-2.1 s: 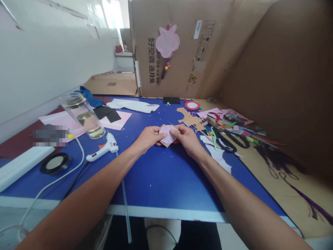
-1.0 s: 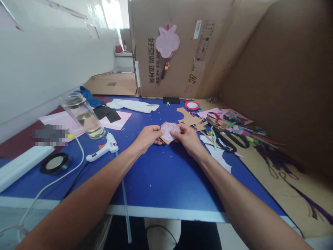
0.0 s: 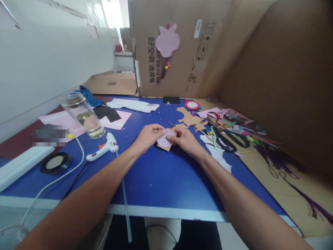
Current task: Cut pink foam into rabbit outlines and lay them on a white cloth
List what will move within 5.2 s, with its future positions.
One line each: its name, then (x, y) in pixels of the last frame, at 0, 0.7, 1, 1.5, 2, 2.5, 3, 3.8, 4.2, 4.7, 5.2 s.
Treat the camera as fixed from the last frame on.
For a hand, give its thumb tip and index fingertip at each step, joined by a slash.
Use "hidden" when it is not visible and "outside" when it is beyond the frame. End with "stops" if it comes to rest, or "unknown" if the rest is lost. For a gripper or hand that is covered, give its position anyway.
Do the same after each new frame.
right hand: (165, 137)/(170, 137) (168, 132)/(171, 134) stops

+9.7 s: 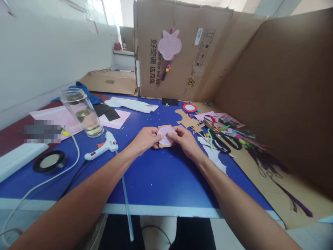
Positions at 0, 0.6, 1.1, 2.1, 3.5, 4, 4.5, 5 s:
pink cutout on brown cardboard backing: (166, 135) (166, 139) (167, 139) (167, 143) (164, 139) (165, 138) (164, 138) (165, 134)

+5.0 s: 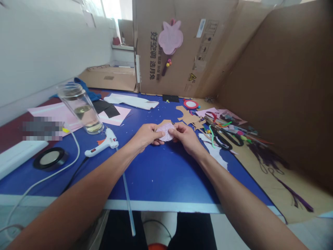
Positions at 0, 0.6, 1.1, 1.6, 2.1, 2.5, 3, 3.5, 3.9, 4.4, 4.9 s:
pink cutout on brown cardboard backing: (166, 131) (163, 133) (164, 131) (163, 132) (162, 134) (163, 134) (163, 136) (168, 138) (166, 138) (165, 137) (166, 143)

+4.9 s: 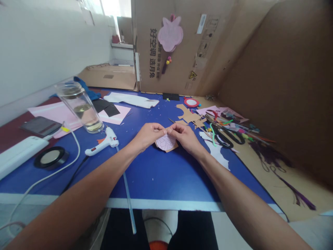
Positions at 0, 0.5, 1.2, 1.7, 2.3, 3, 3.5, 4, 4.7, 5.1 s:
pink cutout on brown cardboard backing: (166, 142) (166, 141) (165, 137) (166, 132) (167, 129) (165, 126) (162, 127) (156, 121) stops
small black-handled scissors: (172, 121) (172, 121) (172, 121) (172, 121) (172, 121) (172, 121) (172, 121) (172, 121) (172, 127) (165, 134)
left hand: (169, 132)/(165, 134) (167, 132)/(164, 134) (167, 129)/(163, 131) (166, 128)/(163, 131) (163, 129)/(162, 131) (163, 127)/(161, 129) (166, 128)/(164, 126) (158, 120)/(156, 121) (158, 120)/(158, 120) (159, 120)/(160, 118)
right hand: (167, 130)/(169, 133) (166, 132)/(169, 134) (166, 130)/(169, 133) (168, 127)/(171, 131) (178, 118)/(175, 127) (166, 126)/(169, 128) (165, 129)/(168, 130) (188, 119)/(189, 120) (170, 131)/(170, 128) (161, 137)/(160, 132)

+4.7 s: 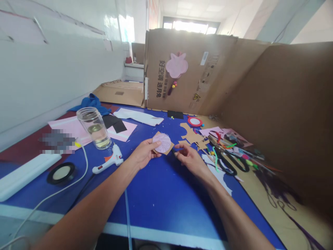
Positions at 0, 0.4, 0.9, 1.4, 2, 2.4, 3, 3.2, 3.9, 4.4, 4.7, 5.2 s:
small black-handled scissors: (176, 151) (163, 160) (159, 159) (172, 147) (174, 148) (172, 149) stops
right hand: (174, 154)/(174, 149) (165, 160)/(164, 154) (165, 157)/(165, 152) (178, 152)/(176, 148) (178, 157)/(174, 153) (175, 159)/(171, 155) (174, 160)/(170, 156) (173, 160)/(170, 157) (173, 161)/(169, 157) (172, 162)/(169, 157) (172, 161)/(169, 157) (175, 159)/(170, 154)

